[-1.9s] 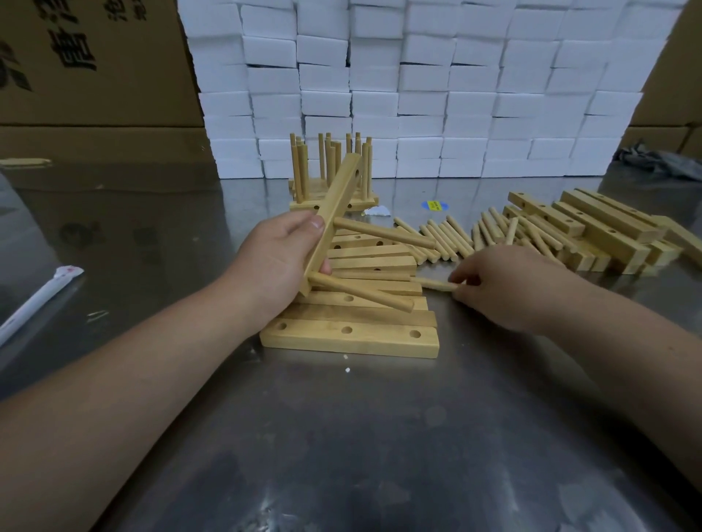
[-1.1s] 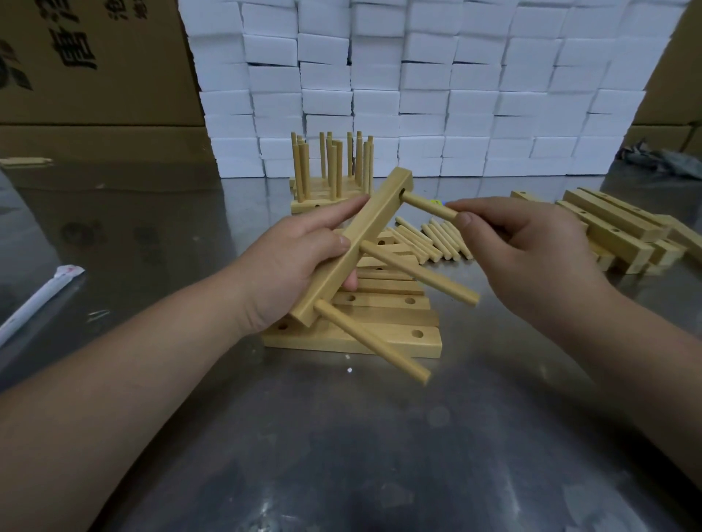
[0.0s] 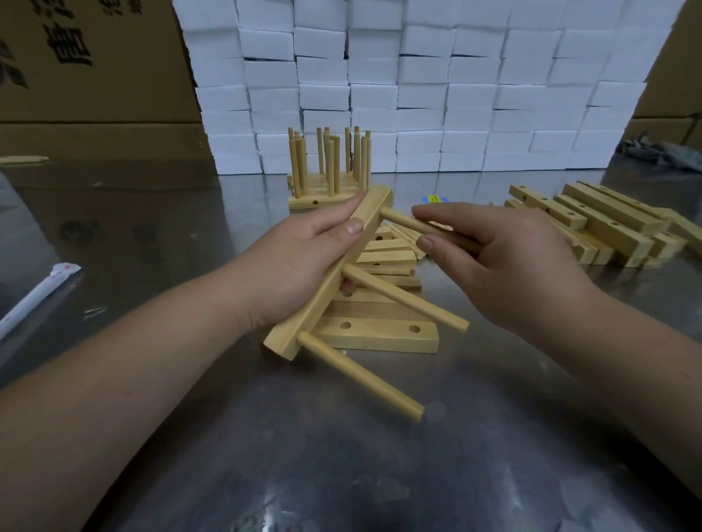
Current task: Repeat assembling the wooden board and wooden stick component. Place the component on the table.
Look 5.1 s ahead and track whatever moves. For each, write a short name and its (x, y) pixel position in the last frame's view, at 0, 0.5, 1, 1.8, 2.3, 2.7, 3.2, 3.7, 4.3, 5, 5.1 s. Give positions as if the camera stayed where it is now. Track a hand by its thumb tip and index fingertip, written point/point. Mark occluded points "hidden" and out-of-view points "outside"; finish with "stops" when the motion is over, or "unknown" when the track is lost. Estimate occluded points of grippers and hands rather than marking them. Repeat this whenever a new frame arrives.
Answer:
wooden bar with two dowels fitted: (330, 273) (330, 275) (332, 286) (326, 282) (323, 272) (321, 263) (387, 211) (381, 228) (310, 210) (331, 197) (332, 197)
wooden dowel: (431, 230) (427, 234) (421, 245) (434, 248) (432, 209) (431, 168) (476, 151) (447, 162) (343, 153) (365, 159) (364, 159)
left hand: (368, 208)/(391, 175) (373, 219)/(399, 189) (376, 233)/(404, 200) (365, 224)/(391, 218) unknown
right hand: (414, 235)/(398, 207) (413, 234)/(417, 243) (413, 235)/(423, 272) (430, 193)/(393, 253) (389, 267)/(393, 193) (402, 272)/(384, 242) (433, 216)/(428, 203) (430, 220)/(437, 189) (442, 228)/(432, 228) (435, 238)/(424, 245) (435, 238)/(424, 246)

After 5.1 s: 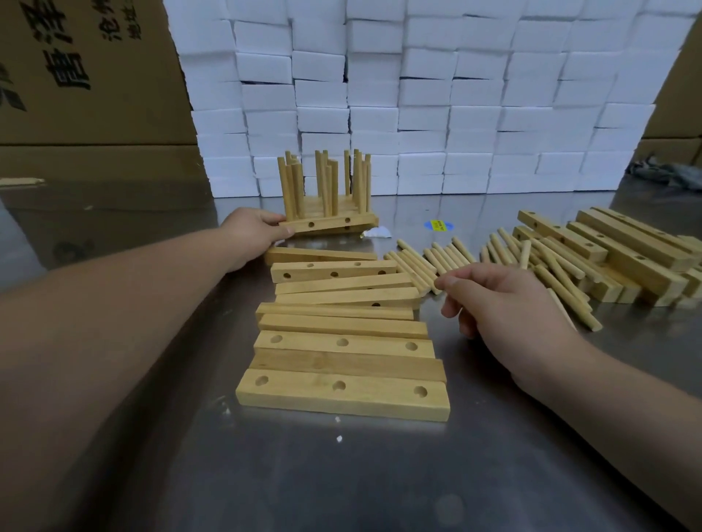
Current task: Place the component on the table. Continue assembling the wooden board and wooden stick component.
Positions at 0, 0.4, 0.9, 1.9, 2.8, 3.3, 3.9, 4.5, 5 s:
wooden bar with two dowels fitted: (329, 224) (317, 233) (333, 232) stops
wooden dowel: (363, 184) (354, 195) (367, 193) stops
wooden bar with holes: (342, 395) (342, 395) (342, 395) (342, 395) (342, 395) (342, 395) (342, 395) (342, 395) (374, 351)
wooden dowel: hidden hidden hidden hidden hidden hidden hidden (488, 236) (456, 252)
left hand: (293, 225)/(283, 213) (285, 236)/(271, 225) (304, 238)/(284, 237) (326, 239)/(319, 245) (291, 252)/(301, 244) (301, 256)/(310, 256) (301, 256)/(314, 256) (407, 425)/(411, 375) (396, 343)/(396, 333)
right hand: (442, 276)/(429, 285) (441, 277)/(426, 289) (437, 278)/(425, 291) (435, 277)/(429, 296) (508, 298)/(486, 272) (492, 283)/(484, 294) (523, 287)/(514, 266) (521, 246)/(494, 211) (504, 253)/(469, 229)

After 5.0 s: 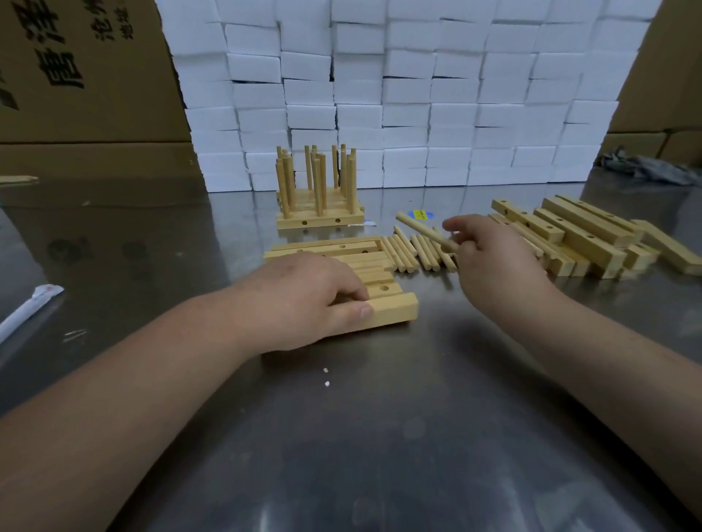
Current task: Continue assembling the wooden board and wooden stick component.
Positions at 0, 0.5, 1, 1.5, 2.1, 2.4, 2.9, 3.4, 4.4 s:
wooden bar with holes: (356, 315) (324, 231) (321, 253) (336, 282) (326, 300) (325, 296) (327, 303) stops
wooden dowel: (430, 234) (448, 209) (414, 228) (405, 238) (414, 252) (410, 260) (413, 260) (414, 258) (401, 258)
left hand: (376, 309)/(376, 303) (312, 188)/(342, 200) (346, 208)/(352, 209) (341, 230)/(369, 224) (359, 251)/(373, 208) (364, 242)/(379, 205) (358, 242)/(375, 205) (359, 236)/(374, 203) (361, 242)/(379, 202)
right hand: (470, 233)/(441, 213) (446, 215)/(431, 227) (417, 232)/(420, 243) (410, 242)/(406, 231) (405, 258)/(399, 256) (403, 264)/(385, 246) (407, 263)/(385, 241) (394, 262)/(387, 250) (398, 243)/(384, 269)

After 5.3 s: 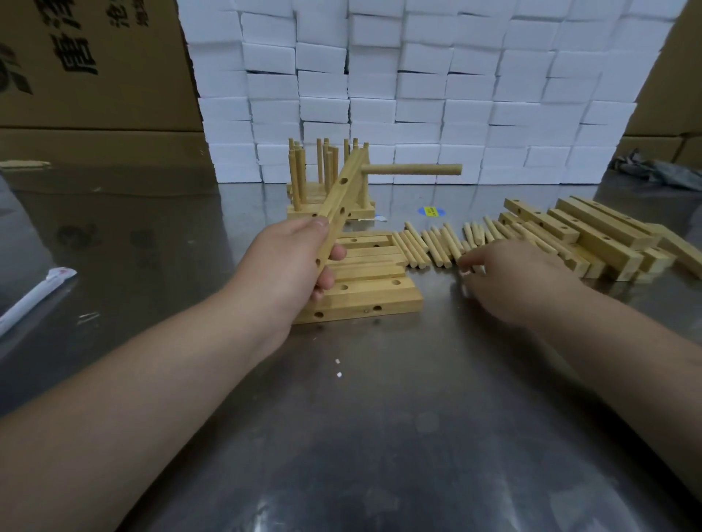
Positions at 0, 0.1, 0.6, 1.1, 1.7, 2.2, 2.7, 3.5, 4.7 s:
wooden bar with holes: (336, 217) (338, 219) (341, 222) (334, 220) (345, 231) (353, 239) (354, 237) (356, 232) (336, 206)
wooden dowel: (411, 169) (416, 176) (420, 181) (406, 172) (420, 172) (435, 191) (441, 193) (448, 202) (407, 153)
wooden dowel: hidden (455, 270) (437, 248) (402, 223) (399, 237) (408, 261) (408, 262) (403, 255) (399, 201)
left hand: (320, 215)/(345, 229) (324, 218)/(348, 234) (326, 219)/(348, 228) (316, 236)/(340, 228) (337, 219)/(365, 213) (343, 229)/(373, 223) (345, 226)/(368, 208) (351, 224)/(377, 200) (312, 207)/(346, 230)
right hand: (463, 267)/(450, 254) (459, 265)/(451, 262) (451, 245)/(442, 249) (434, 227)/(455, 240) (423, 240)/(401, 231) (400, 264)/(381, 247) (399, 267)/(391, 246) (402, 243)/(396, 268) (460, 266)/(449, 259)

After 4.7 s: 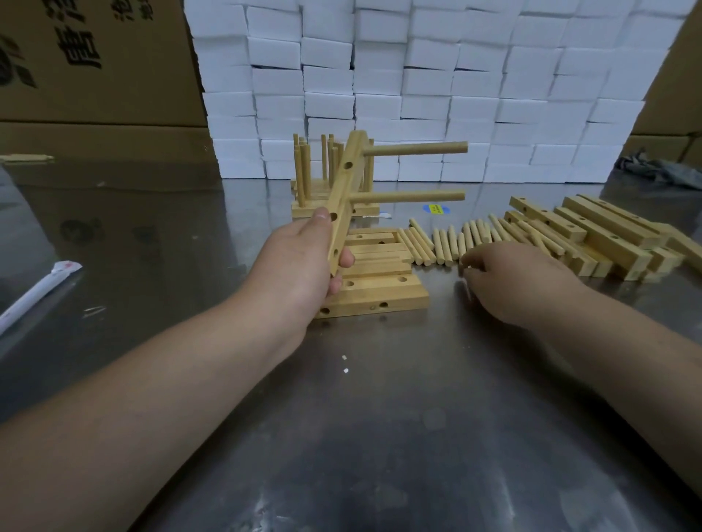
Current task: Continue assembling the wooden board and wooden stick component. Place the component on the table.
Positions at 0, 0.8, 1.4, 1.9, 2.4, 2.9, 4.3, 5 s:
wooden bar with holes: (343, 202) (332, 203) (357, 211) (362, 212) (367, 205) (371, 197) (360, 210) (388, 223)
wooden dowel: (416, 148) (383, 134) (423, 152) (440, 168) (454, 166) (464, 155) (445, 152) (467, 149)
wooden dowel: (407, 196) (388, 177) (422, 201) (431, 217) (442, 219) (450, 215) (387, 144) (400, 146)
wooden dowel: hidden (407, 254) (409, 277) (403, 279) (398, 279) (398, 276) (309, 139) (326, 143)
left hand: (319, 203)/(353, 226) (312, 210)/(340, 224) (339, 219)/(365, 236) (337, 216)/(364, 252) (350, 218)/(377, 247) (358, 209)/(383, 233) (271, 187)/(306, 207) (283, 180)/(313, 207)
right hand: (467, 264)/(455, 257) (425, 241)/(397, 224) (404, 283)/(380, 267) (386, 288)/(371, 264) (382, 283)/(366, 257) (385, 264)/(377, 283) (433, 222)/(425, 221) (448, 217)/(433, 231)

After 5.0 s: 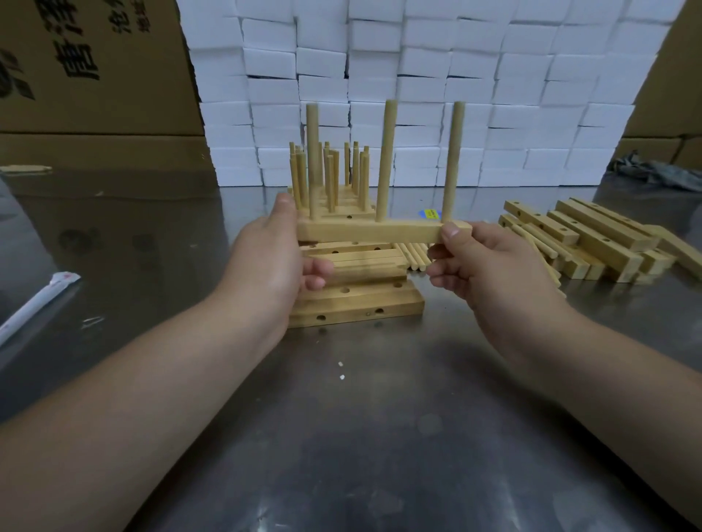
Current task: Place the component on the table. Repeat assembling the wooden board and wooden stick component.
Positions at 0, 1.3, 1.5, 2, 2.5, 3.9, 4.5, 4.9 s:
wooden bar with holes: (382, 230) (335, 219) stops
wooden dowel: (453, 161) (367, 182) stops
wooden dowel: (386, 160) (337, 184) stops
wooden dowel: (314, 161) (299, 184) (301, 188) (302, 183) stops
wooden bar with holes: (351, 308) (351, 308) (351, 308) (351, 308) (351, 308) (376, 303) (372, 263) (375, 254)
wooden dowel: hidden hidden hidden hidden hidden (451, 247) (417, 257) (426, 245)
left hand: (278, 190)/(308, 215) (302, 223)/(298, 220) (308, 224)/(295, 218) (298, 214)/(285, 223) (361, 210)/(369, 222) (381, 305)/(367, 288) (365, 251)/(351, 268) (368, 245)/(370, 252)
right hand: (441, 224)/(426, 237) (435, 246)/(426, 239) (431, 249)/(421, 245) (428, 255)/(415, 254) (482, 234)/(456, 233) (462, 241)/(448, 228) (416, 252)/(402, 252) (422, 246)/(405, 235)

